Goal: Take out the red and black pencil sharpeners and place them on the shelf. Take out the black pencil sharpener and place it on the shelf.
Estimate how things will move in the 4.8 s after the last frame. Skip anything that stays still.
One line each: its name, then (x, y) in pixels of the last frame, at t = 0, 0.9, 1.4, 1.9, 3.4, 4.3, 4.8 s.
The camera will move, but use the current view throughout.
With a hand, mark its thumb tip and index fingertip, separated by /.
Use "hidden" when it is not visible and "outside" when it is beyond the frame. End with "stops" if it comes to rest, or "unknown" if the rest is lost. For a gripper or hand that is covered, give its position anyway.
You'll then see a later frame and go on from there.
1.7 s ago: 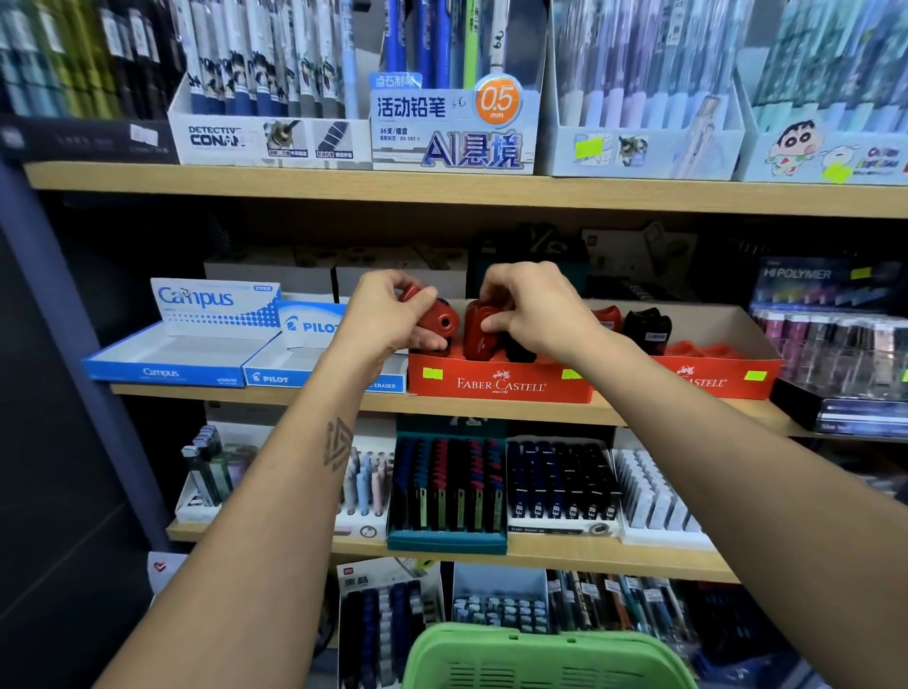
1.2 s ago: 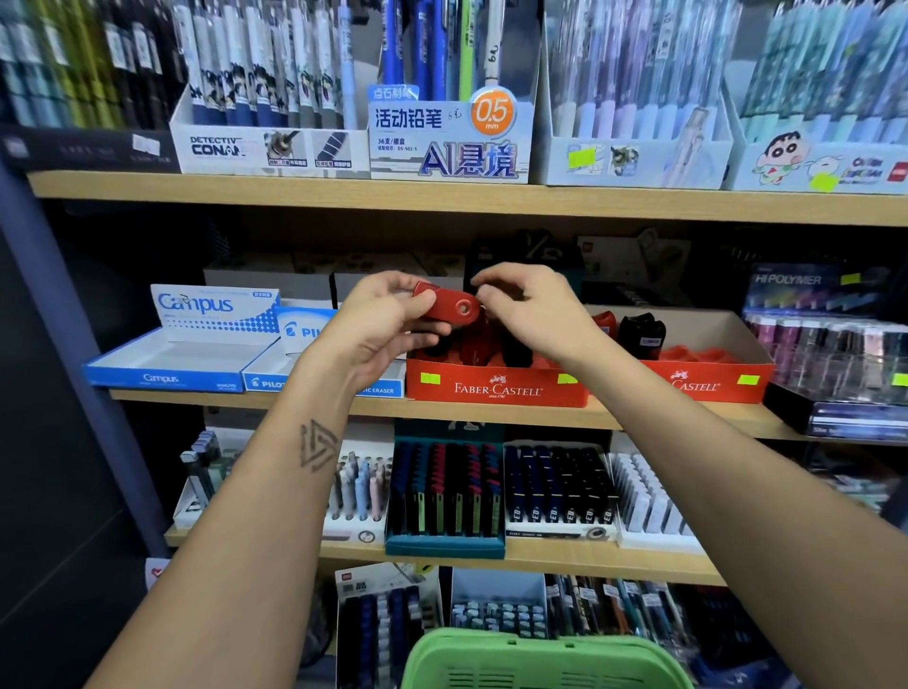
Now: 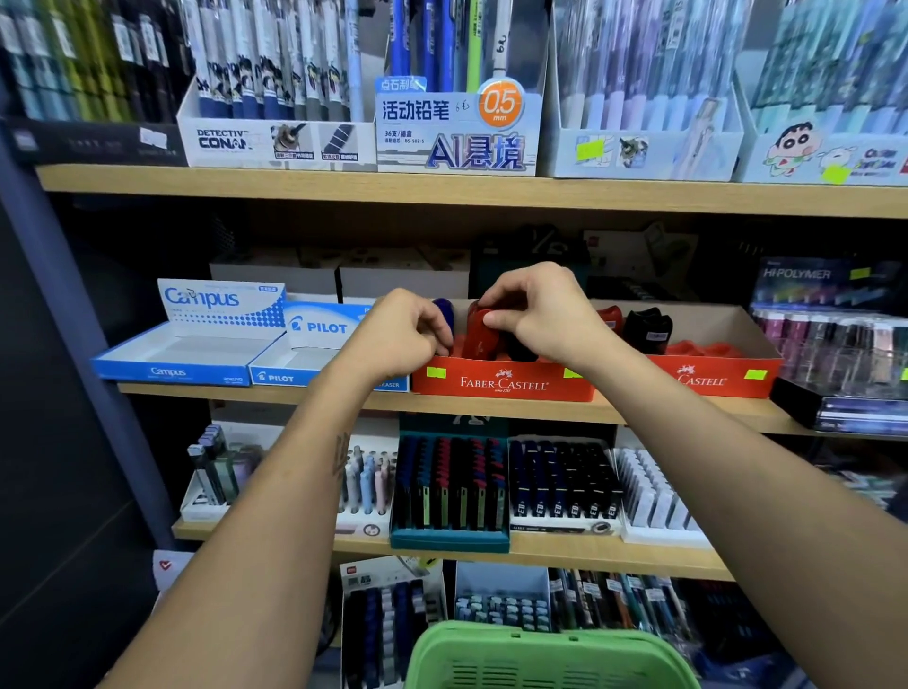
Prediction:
small red pencil sharpener: hidden hidden hidden hidden hidden outside (607, 577)
black pencil sharpener: hidden hidden hidden hidden hidden outside (572, 580)
black pencil sharpener: hidden hidden hidden hidden hidden outside (553, 601)
left hand: (419, 339)/(452, 347) (427, 337)/(455, 353) (436, 323)/(467, 327) (517, 645)/(518, 637) outside outside (581, 618)/(573, 595)
right hand: (485, 312)/(476, 299) (480, 323)/(469, 320) (515, 329)/(477, 296) (561, 659)/(545, 653) outside outside (609, 581)/(593, 548)

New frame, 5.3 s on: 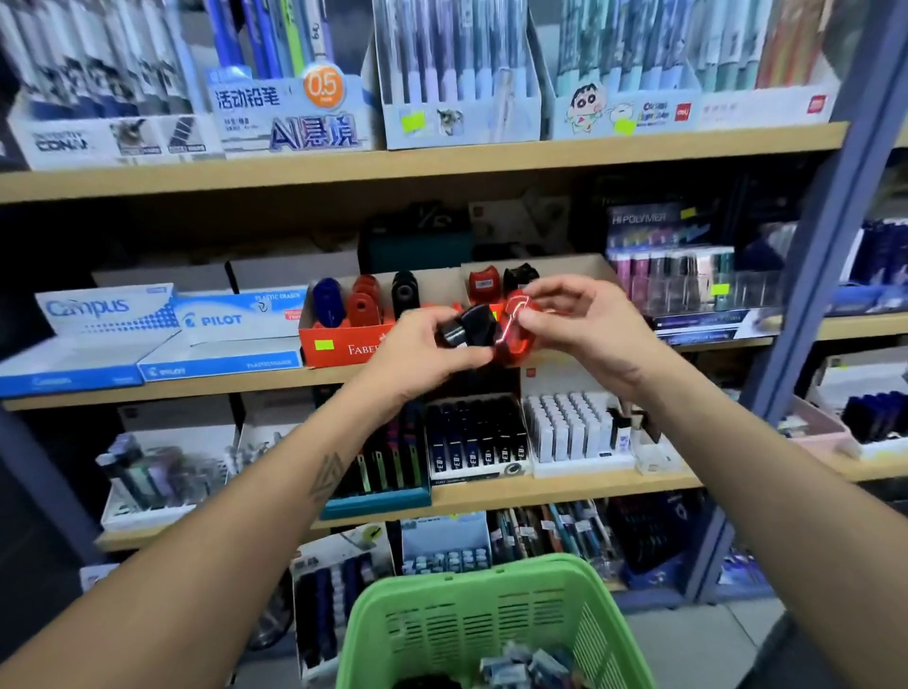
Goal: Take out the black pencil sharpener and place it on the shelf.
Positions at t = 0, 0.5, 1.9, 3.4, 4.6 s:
small red pencil sharpener: (514, 328) (502, 272) hidden hidden hidden
black pencil sharpener: (477, 324) (441, 249) (466, 254) (418, 285) (405, 299)
black pencil sharpener: (454, 334) (425, 253) (443, 267) (314, 254) (319, 269)
left hand: (490, 349)/(481, 334) (453, 257)/(442, 249) (475, 268)/(460, 259) (326, 258)/(313, 257) (325, 278)/(322, 271)
right hand: (523, 316)/(527, 295) (495, 251)/(490, 239) (482, 276)/(470, 241) (421, 285)/(411, 259) (405, 272)/(381, 275)

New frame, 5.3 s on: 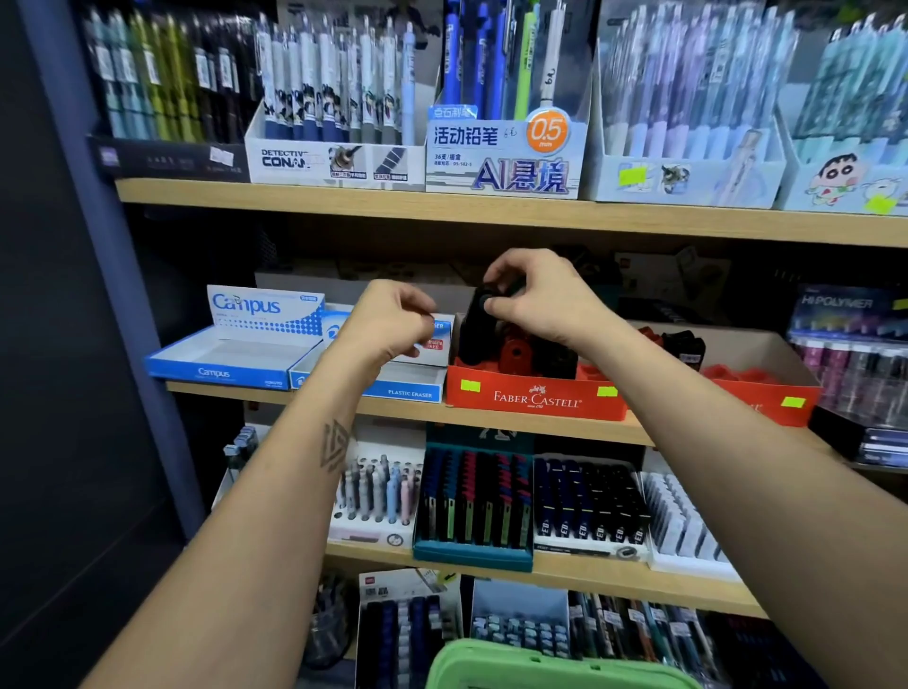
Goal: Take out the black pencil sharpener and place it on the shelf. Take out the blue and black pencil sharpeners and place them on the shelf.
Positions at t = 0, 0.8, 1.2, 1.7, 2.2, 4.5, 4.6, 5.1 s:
black pencil sharpener: (482, 321) (535, 294) (604, 315) (595, 343) (593, 354) stops
small black pencil sharpener: hidden hidden hidden hidden hidden outside outside (600, 649)
left hand: (422, 331)/(434, 310) (449, 356)/(455, 335) (537, 325)/(550, 310) (553, 342)/(572, 324) (540, 340)/(582, 315) outside outside (616, 655)/(591, 653)
right hand: (489, 300)/(486, 279) (545, 279)/(556, 269) (619, 297)/(623, 283) (598, 326)/(590, 307) (627, 326)/(600, 310) outside outside outside/(587, 668)

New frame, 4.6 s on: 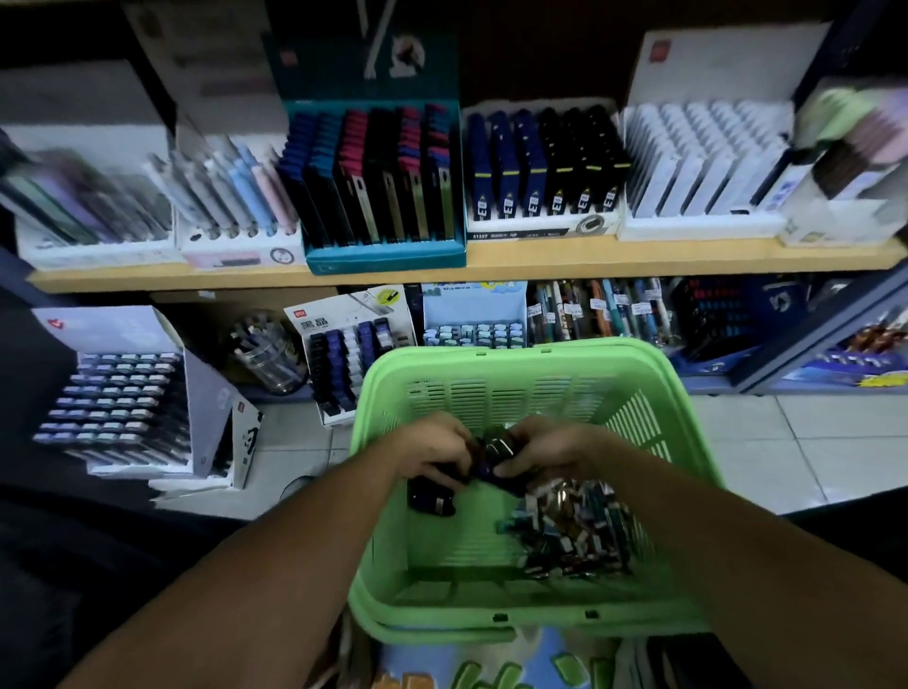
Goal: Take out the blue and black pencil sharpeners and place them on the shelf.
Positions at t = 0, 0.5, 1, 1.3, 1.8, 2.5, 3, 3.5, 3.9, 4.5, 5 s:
blue pencil sharpener: (499, 473) (543, 368) (570, 70) outside outside outside outside outside outside outside outside
small black pencil sharpener: (494, 449) (556, 330) hidden hidden hidden hidden hidden hidden hidden hidden hidden
small black pencil sharpener: (457, 470) (497, 387) outside outside outside outside outside outside outside outside outside
left hand: (460, 474)/(475, 460) (563, 326)/(537, 331) outside outside outside outside outside outside unknown
right hand: (501, 480)/(497, 467) (537, 384)/(528, 346) (578, 42)/outside outside outside outside outside outside unknown

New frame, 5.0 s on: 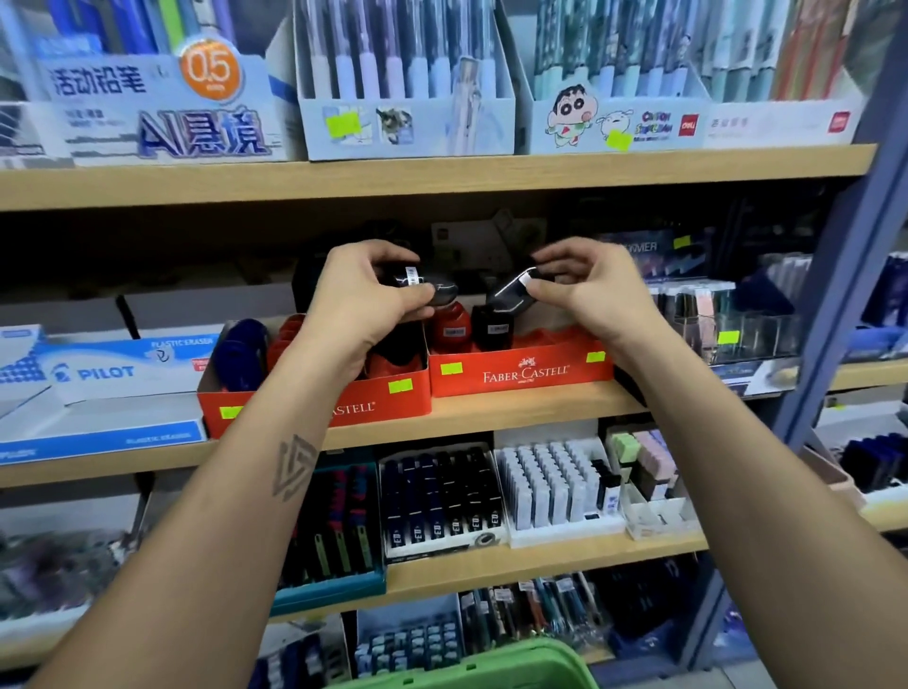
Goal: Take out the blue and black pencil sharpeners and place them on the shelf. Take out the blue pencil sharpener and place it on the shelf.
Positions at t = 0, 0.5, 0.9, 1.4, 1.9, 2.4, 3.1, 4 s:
small black pencil sharpener: (512, 293) (499, 325) stops
small black pencil sharpener: (424, 286) (428, 297) (434, 300) (479, 291) (537, 277) (526, 320) (527, 308) (527, 308)
left hand: (433, 293)/(423, 259) (433, 307)/(427, 272) (439, 314)/(432, 276) (471, 317)/(452, 259) (449, 305)/(461, 251) (459, 344)/(506, 301) (436, 375)/(466, 348) outside
right hand: (530, 288)/(534, 262) (513, 330)/(498, 305) (543, 320)/(497, 323) (491, 297)/(481, 270) (535, 279)/(539, 258) (546, 307)/(519, 300) (510, 366)/(473, 368) outside

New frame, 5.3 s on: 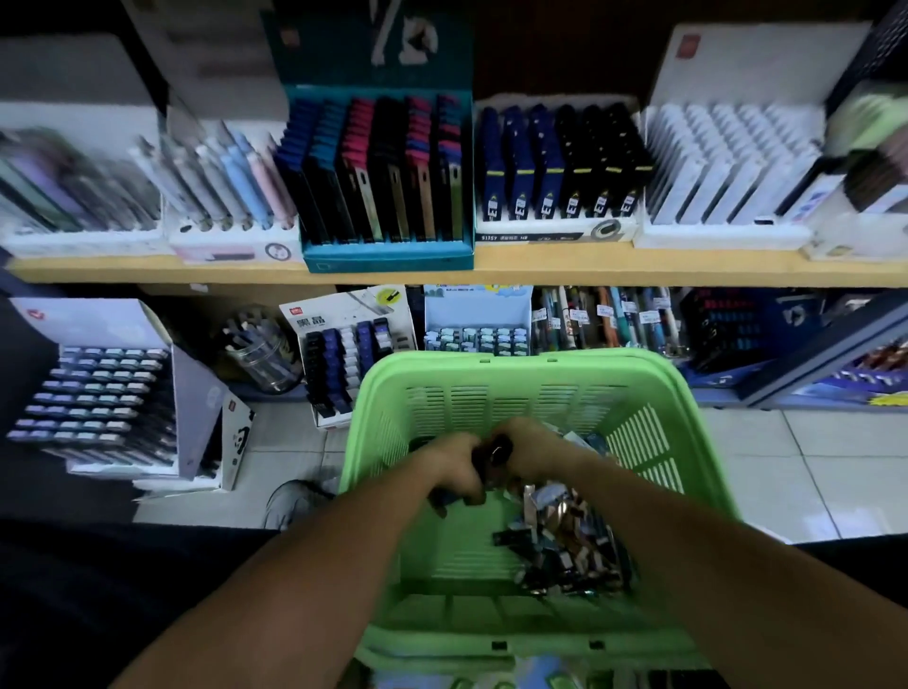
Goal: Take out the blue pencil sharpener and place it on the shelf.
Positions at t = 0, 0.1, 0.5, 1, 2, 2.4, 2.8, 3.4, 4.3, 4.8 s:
small black pencil sharpener: (495, 455) (518, 423) (620, 275) hidden outside outside outside outside stops
small blue pencil sharpener: hidden (487, 433) (530, 271) hidden hidden outside outside outside hidden outside
small blue pencil sharpener: hidden hidden (512, 334) outside outside outside outside outside outside outside
left hand: (477, 499)/(484, 469) (487, 475)/(493, 446) (584, 337)/(569, 300) unknown
right hand: (499, 475)/(492, 460) (509, 458)/(507, 437) (615, 310)/(599, 277) unknown

